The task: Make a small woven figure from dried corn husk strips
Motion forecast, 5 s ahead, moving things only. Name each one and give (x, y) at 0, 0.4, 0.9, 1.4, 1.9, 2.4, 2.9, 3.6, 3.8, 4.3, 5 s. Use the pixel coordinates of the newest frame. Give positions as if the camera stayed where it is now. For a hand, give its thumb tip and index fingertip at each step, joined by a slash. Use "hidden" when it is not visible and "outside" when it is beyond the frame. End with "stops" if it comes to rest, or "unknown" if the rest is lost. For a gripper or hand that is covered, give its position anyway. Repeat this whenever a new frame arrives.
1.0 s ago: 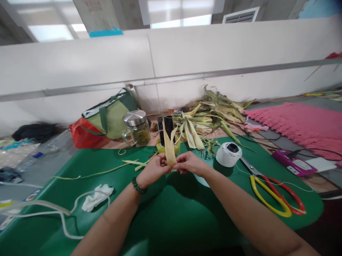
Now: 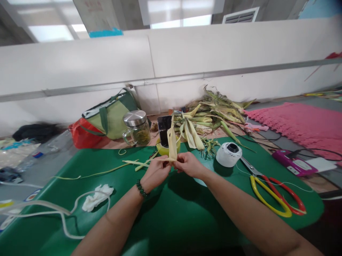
bunch of pale corn husk strips: (173, 146) (173, 149) (172, 151) (190, 133) (181, 146) (176, 150) (174, 148) (176, 142) (175, 144) (175, 143) (177, 145)
left hand: (171, 164)/(172, 169) (169, 163)/(169, 169) (153, 178)/(148, 187) (37, 152)/(52, 169) (181, 165)/(176, 170) (178, 169)/(181, 174) (180, 161)/(176, 174) (178, 160)/(178, 165) (179, 159)/(179, 165) (178, 157)/(181, 165) (178, 158)/(177, 166)
right hand: (172, 164)/(175, 167) (174, 164)/(174, 167) (183, 150)/(181, 153) (187, 146)/(190, 148) (179, 162)/(181, 164) (178, 169)/(177, 171) (174, 170)/(176, 174) (175, 159)/(179, 163) (173, 161)/(179, 165) (174, 159)/(180, 164) (173, 158)/(174, 156)

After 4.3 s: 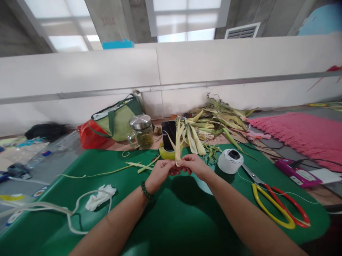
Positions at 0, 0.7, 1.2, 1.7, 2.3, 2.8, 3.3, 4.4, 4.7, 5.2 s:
bunch of pale corn husk strips: (178, 147) (180, 150) (182, 151) (174, 157) (166, 169) (164, 179) (168, 183) (169, 183) (169, 178) (163, 166)
left hand: (180, 161)/(183, 169) (180, 162)/(179, 170) (180, 163)/(180, 161) (180, 160)/(183, 161) (168, 152)/(169, 157) (175, 160)/(170, 165) (184, 170)/(177, 176) (181, 165)/(182, 173) (177, 158)/(176, 166) (160, 147)/(162, 152)
right hand: (176, 163)/(182, 168) (175, 162)/(177, 160) (174, 163)/(179, 167) (169, 174)/(177, 177) (165, 187)/(174, 184) (171, 166)/(175, 162) (174, 161)/(179, 164) (175, 159)/(179, 167) (177, 154)/(179, 157) (170, 169)/(174, 173)

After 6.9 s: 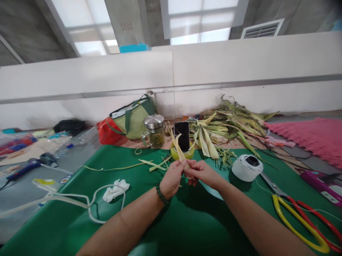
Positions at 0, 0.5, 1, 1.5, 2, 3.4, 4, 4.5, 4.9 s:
bunch of pale corn husk strips: (180, 153) (173, 154) (174, 153) (173, 153) (176, 156) (169, 153) (172, 154) stops
left hand: (190, 159)/(195, 163) (179, 151)/(178, 157) (179, 150)/(180, 156) (177, 150)/(178, 154) (184, 156)/(183, 161) (185, 155)/(181, 154) (189, 157)/(185, 158) (190, 158)/(187, 158) (191, 160)/(189, 161)
right hand: (183, 170)/(190, 179) (184, 167)/(183, 179) (184, 171)/(184, 179) (182, 175)/(186, 182) (181, 173)/(181, 167) (189, 164)/(191, 165) (190, 164)/(190, 168) (190, 163)/(193, 172) (188, 166)/(192, 174)

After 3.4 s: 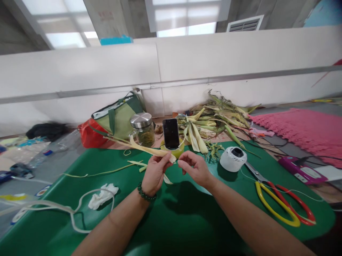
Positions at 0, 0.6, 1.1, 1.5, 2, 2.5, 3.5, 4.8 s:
bunch of pale corn husk strips: (156, 152) (160, 153) (161, 150) (163, 152) (164, 149) (163, 149) (165, 149) (157, 146)
left hand: (172, 153)/(169, 153) (176, 155)/(173, 156) (177, 156)/(175, 156) (179, 157)/(178, 159) (180, 157)/(178, 160) (177, 154)/(175, 158) (177, 156)/(176, 162) (168, 150)/(167, 154)
right hand: (177, 162)/(179, 163) (178, 162)/(178, 165) (178, 161)/(182, 169) (177, 163)/(181, 171) (174, 165)/(180, 172) (177, 163)/(180, 171) (175, 165)/(180, 175) (177, 158)/(180, 165)

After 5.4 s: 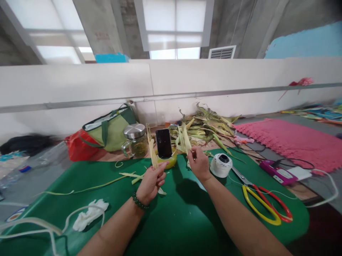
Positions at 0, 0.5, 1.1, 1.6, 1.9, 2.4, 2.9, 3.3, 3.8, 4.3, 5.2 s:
bunch of pale corn husk strips: (153, 155) (156, 154) (155, 152) (152, 152) (161, 154) (162, 156) (164, 157) (164, 158) (134, 149) (136, 147) (162, 161)
wide pale corn husk leaf: (186, 139) (163, 149) (167, 149) (170, 150) (172, 149) (174, 148) (177, 149) (174, 150) (181, 140) (186, 142) (192, 146)
left hand: (169, 163)/(167, 165) (170, 164)/(164, 169) (166, 161)/(156, 170) (167, 162)/(159, 169) (173, 167)/(164, 173) (174, 169)/(167, 173) (173, 173)/(167, 178) (173, 173)/(167, 178) (129, 156)/(129, 159) (152, 162)/(142, 165) (170, 165)/(173, 167)
right hand: (189, 150)/(187, 151) (168, 170)/(174, 160) (178, 159)/(179, 163) (179, 161)/(182, 163) (170, 170)/(170, 165) (173, 170)/(173, 165) (173, 172)/(172, 167) (174, 173)/(171, 168) (197, 146)/(199, 151) unknown

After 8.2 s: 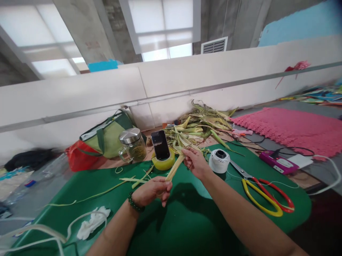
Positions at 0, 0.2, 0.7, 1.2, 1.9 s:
bunch of pale corn husk strips: (176, 166) (170, 165) (178, 163) (174, 168) (174, 175)
left hand: (175, 184)/(169, 191) (173, 179)/(167, 187) (172, 181)/(179, 182) (174, 179)/(178, 181) (176, 183)/(173, 189)
right hand: (183, 148)/(187, 152) (174, 161)/(173, 160) (171, 162)/(175, 164) (166, 171)/(170, 175) (167, 174)/(172, 177)

